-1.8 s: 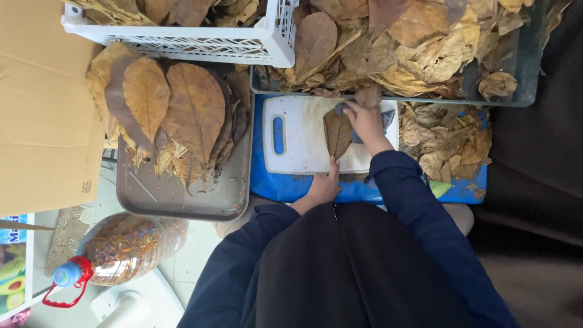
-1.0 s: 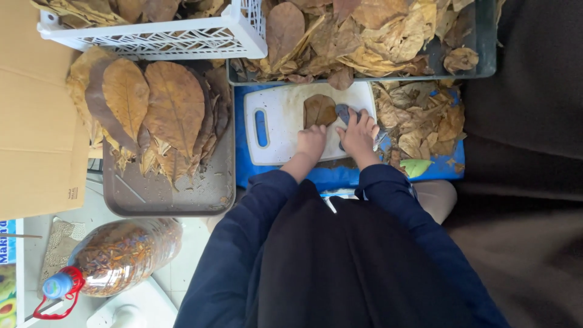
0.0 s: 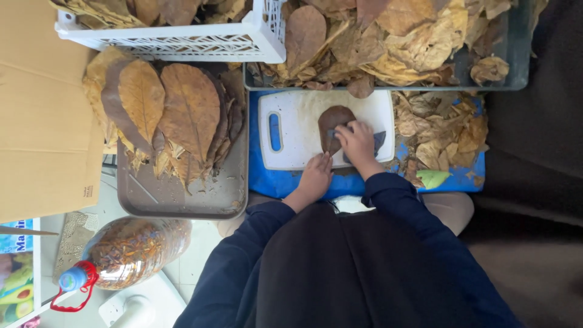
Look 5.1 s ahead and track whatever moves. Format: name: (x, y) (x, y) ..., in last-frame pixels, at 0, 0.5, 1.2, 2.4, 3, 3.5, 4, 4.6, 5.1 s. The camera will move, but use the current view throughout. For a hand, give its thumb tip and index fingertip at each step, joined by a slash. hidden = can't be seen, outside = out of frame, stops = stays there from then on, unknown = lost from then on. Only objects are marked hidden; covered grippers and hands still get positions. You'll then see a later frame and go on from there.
blue-gray wiping cloth: (357, 139) (352, 147) (349, 130) (360, 128) (369, 121) stops
small brown oval leaf: (335, 127) (338, 127) (335, 129) (333, 129) (336, 128) (248, 120) (149, 84) (145, 95) (145, 95)
small brown teardrop leaf: (304, 36) (304, 36) (304, 36) (304, 36) (304, 36) (304, 36) (304, 36) (304, 36) (390, 18)
left hand: (333, 172)/(332, 156) (334, 177)/(333, 158) (331, 173)/(334, 158) (332, 169)/(334, 157) (327, 134)/(312, 123) (237, 133)/(233, 133) (166, 92)/(153, 81) (363, 43)/(355, 26) (363, 39)/(366, 27)
right hand: (335, 134)/(337, 127) (331, 144)/(334, 137) (327, 128)/(331, 120) (336, 122)/(343, 115) (362, 127)/(376, 120) (362, 124)/(375, 118) (367, 124)/(376, 114) (367, 127)/(377, 117) (369, 129)/(378, 118)

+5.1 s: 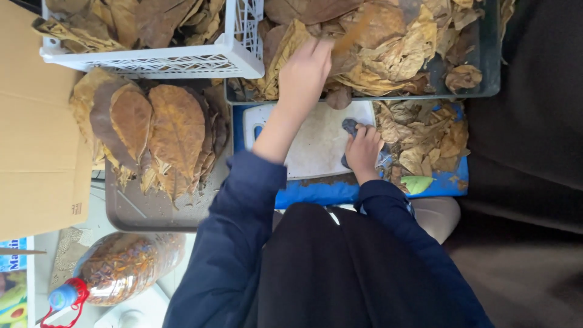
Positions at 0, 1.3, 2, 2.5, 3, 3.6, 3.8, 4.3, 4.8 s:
blue-gray wiping cloth: (351, 130) (332, 132) (326, 132) (320, 125) (320, 119) (329, 126) (338, 134) (360, 153) (352, 146)
small brown teardrop leaf: (352, 34) (310, 140) (310, 136) (313, 139) (313, 137) (315, 136) (311, 128) (315, 120) (314, 129)
left hand: (327, 55)/(329, 43) (318, 192)/(315, 171) (322, 191)/(317, 167) (323, 190)/(319, 168) (323, 186)/(320, 167) (319, 182)/(322, 166) (300, 163)/(303, 155) (305, 136)/(298, 135) (314, 160)/(314, 155)
right hand: (350, 137)/(357, 126) (318, 120)/(319, 113) (310, 128)/(312, 117) (306, 115)/(309, 108) (305, 111)/(312, 105) (318, 117)/(323, 110) (328, 131)/(333, 121) (355, 148)/(359, 140) (348, 142)/(353, 133)

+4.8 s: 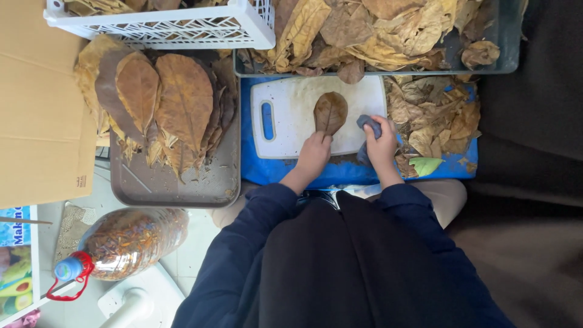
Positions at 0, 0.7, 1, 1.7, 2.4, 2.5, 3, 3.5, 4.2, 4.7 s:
blue-gray wiping cloth: (369, 130) (347, 124) (351, 107) (340, 100) (349, 102) (347, 123) (342, 108) (343, 102) (346, 113) (347, 107)
left hand: (329, 143)/(329, 138) (326, 169)/(329, 159) (330, 172)/(329, 160) (329, 174)/(331, 162) (331, 165)/(329, 160) (331, 165)/(330, 160) (331, 169)/(331, 160) (334, 167)/(331, 162) (332, 168)/(330, 161) (330, 170)/(328, 163)
right hand: (365, 126)/(370, 117) (333, 120)/(334, 111) (335, 100)/(342, 92) (325, 96)/(324, 89) (338, 95)/(343, 89) (330, 117)/(331, 111) (330, 99)/(333, 91) (330, 92)/(334, 88) (328, 107)/(331, 100) (334, 99)/(337, 91)

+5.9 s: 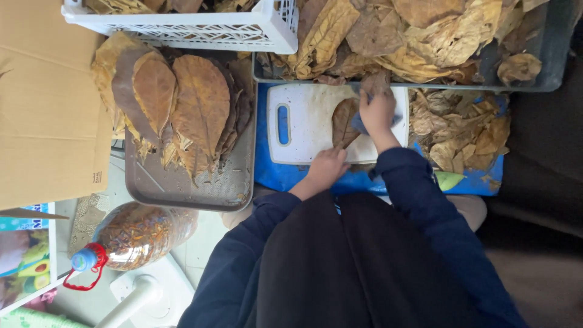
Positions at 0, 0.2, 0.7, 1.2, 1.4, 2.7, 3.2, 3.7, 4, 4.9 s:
blue-gray wiping cloth: (364, 112) (372, 109) (367, 109) (367, 110) (366, 109) (379, 117) (374, 122) (374, 122) (385, 128) (365, 133)
small brown teardrop leaf: (346, 122) (345, 120) (297, 119) (195, 88) (199, 89) (192, 107) stops
dark brown wrinkled leaf: hidden hidden hidden hidden hidden hidden hidden outside (326, 139) (341, 120)
large brown veined leaf: hidden hidden hidden hidden hidden outside outside (349, 24) stops
left hand: (350, 165)/(342, 157) (338, 136)/(323, 126) (288, 133)/(280, 127) (211, 110)/(198, 90) (225, 114)/(204, 98) outside outside outside (299, 125)/(301, 129) (339, 174)/(339, 157)
right hand: (362, 90)/(372, 92) (370, 110)/(381, 97) (364, 113)/(373, 98) (365, 114)/(374, 98) (364, 113)/(373, 102) (380, 122)/(387, 106) (374, 127)/(381, 111) (375, 127)/(380, 112) (383, 123)/(391, 109) (341, 131)/(339, 123)

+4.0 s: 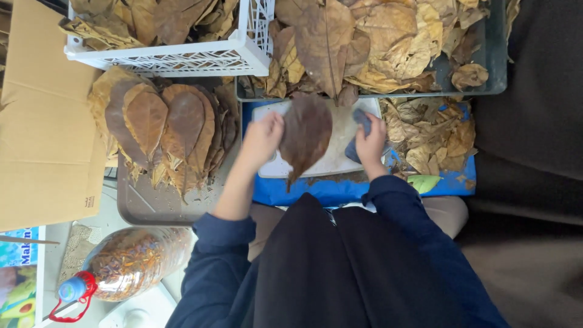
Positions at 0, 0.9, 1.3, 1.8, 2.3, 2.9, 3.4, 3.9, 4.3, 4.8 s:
blue-gray wiping cloth: (362, 130) (345, 137) (337, 141) (337, 132) (335, 114) (340, 122) (347, 122) (355, 124) (370, 126) (339, 146)
dark brown wrinkled leaf: (305, 134) (323, 127) (326, 126) (324, 128) (321, 131) (320, 125) (325, 131) (332, 128) (324, 130) (326, 126)
left hand: (281, 121)/(283, 126) (324, 177)/(322, 161) (326, 181)/(324, 161) (325, 180)/(324, 162) (320, 173)/(322, 160) (319, 169)/(322, 158) (325, 161)/(324, 160) (328, 150)/(328, 148) (304, 149)/(300, 143) (325, 179)/(320, 158)
right hand: (360, 126)/(365, 113) (323, 136)/(321, 129) (317, 147)/(314, 142) (318, 133)/(317, 126) (319, 104)/(320, 99) (324, 120)/(324, 112) (334, 104)/(343, 98) (346, 110)/(359, 100) (368, 115)/(376, 106) (321, 145)/(318, 141)

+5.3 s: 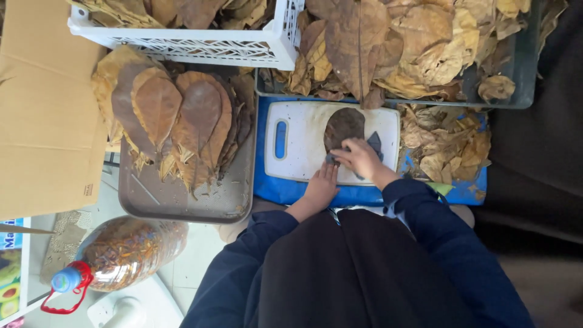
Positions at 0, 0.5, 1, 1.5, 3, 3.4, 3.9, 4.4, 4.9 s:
blue-gray wiping cloth: (355, 153) (355, 152) (357, 144) (359, 130) (357, 156) (354, 151) (358, 142) (361, 134) (367, 132)
dark brown wrinkled leaf: (344, 131) (346, 131) (346, 132) (343, 137) (345, 146) (345, 149) stops
left hand: (338, 188)/(336, 166) (330, 184)/(338, 165) (331, 184)/(339, 166) (331, 183)/(339, 167) (333, 188)/(331, 167) (334, 187)/(331, 169) (332, 187)/(333, 169) (331, 186)/(332, 169) (329, 180)/(333, 167)
right hand: (336, 157)/(334, 152) (338, 155)/(334, 149) (338, 145)/(335, 138) (342, 128)/(343, 121) (337, 156)/(336, 148) (336, 149)/(334, 141) (340, 140)/(340, 132) (345, 125)/(345, 118) (357, 112)/(369, 112)

